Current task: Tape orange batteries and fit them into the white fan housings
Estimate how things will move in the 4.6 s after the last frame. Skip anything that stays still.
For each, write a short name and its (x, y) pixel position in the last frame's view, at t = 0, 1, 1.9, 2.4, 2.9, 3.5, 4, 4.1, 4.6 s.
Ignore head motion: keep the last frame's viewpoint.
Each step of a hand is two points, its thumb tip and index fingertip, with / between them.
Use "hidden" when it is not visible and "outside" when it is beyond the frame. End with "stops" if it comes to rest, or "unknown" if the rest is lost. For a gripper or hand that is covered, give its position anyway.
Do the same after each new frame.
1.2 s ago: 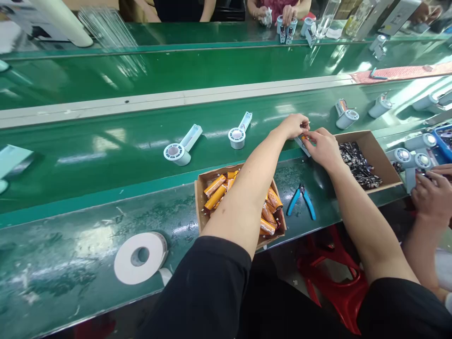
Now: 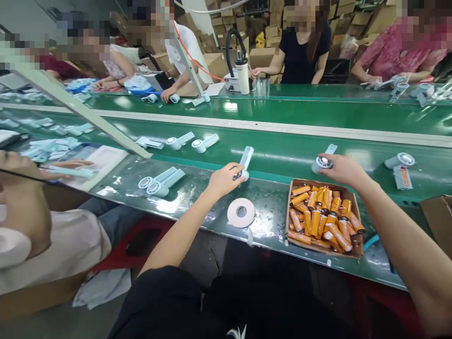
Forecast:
white tape roll: (241, 213) (232, 209) (261, 229) (262, 227) (249, 231) (247, 221) stops
white fan housing: (244, 167) (219, 185) stops
white fan housing: (326, 160) (277, 186) (277, 186) (277, 186) (277, 186) (281, 187) (287, 163) (289, 163) (294, 166)
orange battery: hidden hidden (290, 234) (281, 238) (373, 219) (374, 202) (309, 142) (302, 144) (303, 152)
left hand: (244, 176)/(245, 168) (232, 220)/(237, 214) (249, 236)/(264, 234) (250, 238)/(268, 230) (250, 256)/(252, 244) (283, 196)/(275, 194) (278, 165)/(279, 165) (279, 167)/(279, 166) (286, 166)/(287, 170)
right hand: (315, 170)/(313, 158) (267, 263)/(264, 249) (287, 230)/(281, 210) (278, 239)/(276, 217) (388, 225)/(414, 218) (371, 205)/(397, 196) (305, 148)/(316, 135) (299, 150)/(304, 139) (299, 159)/(300, 149)

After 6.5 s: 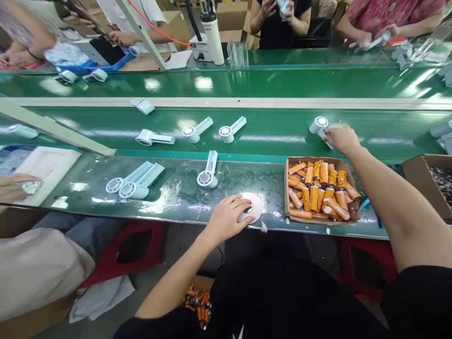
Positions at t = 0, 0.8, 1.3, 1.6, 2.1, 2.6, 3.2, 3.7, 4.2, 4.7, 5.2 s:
white tape roll: (249, 207) (233, 201) (256, 211) (267, 216) (279, 229) (274, 225) (276, 228) (244, 199) stops
white fan housing: (321, 129) (360, 131) stops
white fan housing: (231, 131) (231, 131) (231, 131) (231, 131) (231, 131) (231, 131) (231, 131) (231, 131) (275, 138) (277, 139) (282, 140)
orange battery: (328, 139) (366, 139) stops
orange battery: hidden hidden hidden hidden (333, 245) (310, 240) (330, 227) (405, 206) (366, 137) (286, 133) (290, 137)
left hand: (253, 214)/(253, 206) (240, 215)/(238, 203) (252, 224)/(257, 214) (257, 228)/(267, 221) (264, 235)/(280, 231) (259, 227)/(273, 226) (279, 246)/(282, 237) (266, 159)/(267, 152) (269, 145)/(270, 145) (275, 136)/(277, 136) (280, 137)/(281, 138)
right hand: (315, 133)/(327, 139) (279, 253)/(282, 245) (347, 191)/(348, 177) (345, 188)/(343, 174) (313, 230)/(322, 230) (296, 236)/(296, 203) (312, 215)/(329, 198) (365, 206)/(396, 195) (352, 174)/(380, 158) (284, 142)/(281, 134) (289, 143)/(285, 136)

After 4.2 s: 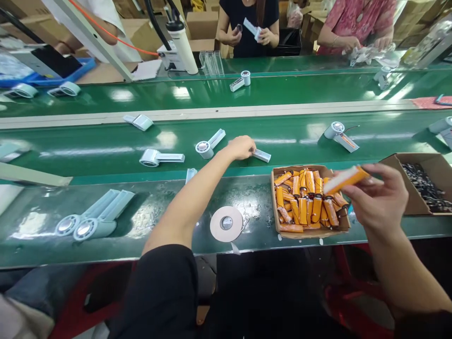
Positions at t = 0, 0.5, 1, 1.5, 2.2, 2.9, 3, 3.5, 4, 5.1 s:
white tape roll: (226, 223) (226, 223) (226, 223) (226, 223) (226, 223) (228, 231) (221, 233) (234, 231) (247, 236) (260, 261)
white fan housing: (256, 153) (258, 153) (263, 155) (266, 152) (274, 151) (293, 165) stops
orange battery: (345, 180) (266, 148) (271, 151) (269, 152) (282, 151) (311, 169) stops
left hand: (252, 157)/(253, 157) (257, 147)/(259, 147) (262, 148)/(263, 148) (266, 144)/(268, 145) (276, 147)/(273, 148) (229, 242)/(233, 226) (215, 250)/(222, 237) (227, 242)/(235, 238) (242, 245)/(246, 239) (247, 264)/(265, 258)
right hand: (336, 188)/(359, 170) (267, 153)/(263, 145) (272, 154)/(267, 147) (269, 158)/(267, 155) (280, 150)/(284, 150) (340, 222)/(335, 222) (349, 236)/(345, 239) (261, 296)/(263, 301) (279, 208)/(278, 200) (282, 264)/(279, 235)

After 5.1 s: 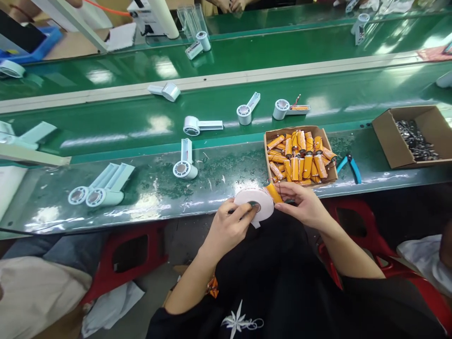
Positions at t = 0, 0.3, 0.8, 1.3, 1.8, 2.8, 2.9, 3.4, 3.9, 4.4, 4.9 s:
white tape roll: (254, 204) (256, 203) (254, 209) (273, 197) (275, 201) (243, 180) (243, 180) (243, 180) (243, 180) (236, 182) (240, 188)
white fan housing: (246, 111) (246, 111) (246, 111) (246, 111) (246, 111) (283, 94) (289, 105) (285, 112) (285, 111) (295, 102) (298, 105)
orange battery: (274, 194) (279, 193) (326, 173) (322, 165) (329, 179) (402, 166) (401, 157) (296, 100) (289, 111) (307, 106) (312, 108)
left hand: (245, 215)/(260, 208) (245, 214)/(262, 208) (261, 222)/(260, 214) (272, 211)/(275, 203) (269, 213)/(275, 205) (283, 116)/(279, 113) (278, 120)/(278, 118) (277, 115)/(279, 116) (283, 107)/(286, 108) (248, 175)/(250, 170) (238, 199)/(241, 191)
right hand: (274, 208)/(272, 187) (276, 204)/(275, 169) (309, 192)/(319, 166) (294, 190)/(312, 174) (293, 197)/(317, 182) (359, 186)/(395, 169) (365, 185)/(395, 168) (287, 111)/(286, 99) (283, 126)/(282, 120) (303, 117)/(299, 112) (261, 216)/(255, 207)

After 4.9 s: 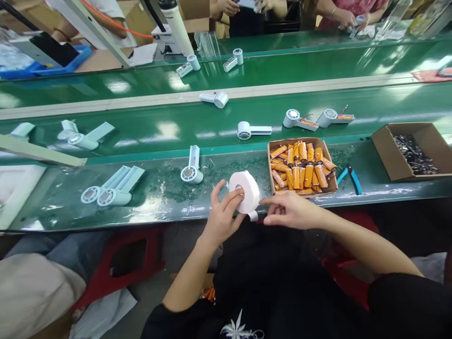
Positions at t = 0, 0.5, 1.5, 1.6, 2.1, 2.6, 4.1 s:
white tape roll: (244, 192) (234, 193) (257, 200) (257, 200) (260, 194) (238, 193) (236, 196)
white fan housing: (250, 130) (250, 130) (250, 130) (250, 130) (250, 130) (250, 130) (296, 119)
orange battery: hidden hidden (277, 188) (278, 191) (290, 185) (367, 165) (304, 119)
left hand: (241, 204)/(244, 197) (233, 205)/(237, 199) (247, 208)/(261, 204) (246, 209)/(262, 206) (249, 208)/(268, 205) (239, 212)/(245, 200) (290, 119)/(291, 120)
right hand: (262, 221)/(257, 213) (267, 166)/(264, 163) (280, 199)/(285, 192) (280, 201)/(281, 187) (280, 196)/(284, 172) (364, 168)/(393, 151) (300, 125)/(299, 117)

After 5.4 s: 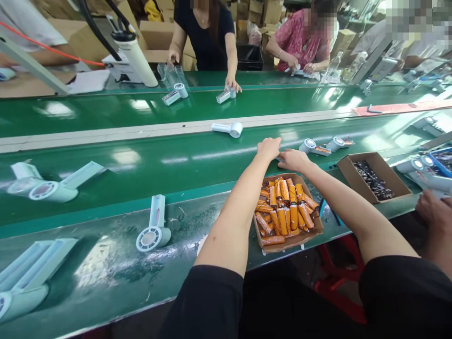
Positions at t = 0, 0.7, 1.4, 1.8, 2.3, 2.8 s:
white tape roll: hidden (216, 248) (213, 264) (228, 266) (251, 274) (248, 270)
white fan housing: (278, 156) (289, 158) stops
orange battery: (281, 157) (300, 155) stops
orange battery: hidden hidden hidden (274, 219) (276, 254) (277, 269)
left hand: (278, 148)/(281, 147) (207, 268)/(214, 251) (216, 281)/(218, 268) (225, 284)/(236, 271) (240, 290)/(259, 282) (235, 283)/(250, 277)
right hand: (282, 163)/(280, 157) (297, 195)/(290, 192) (260, 244)/(261, 237) (277, 224)/(272, 218) (286, 264)/(284, 272) (283, 279)/(276, 245)

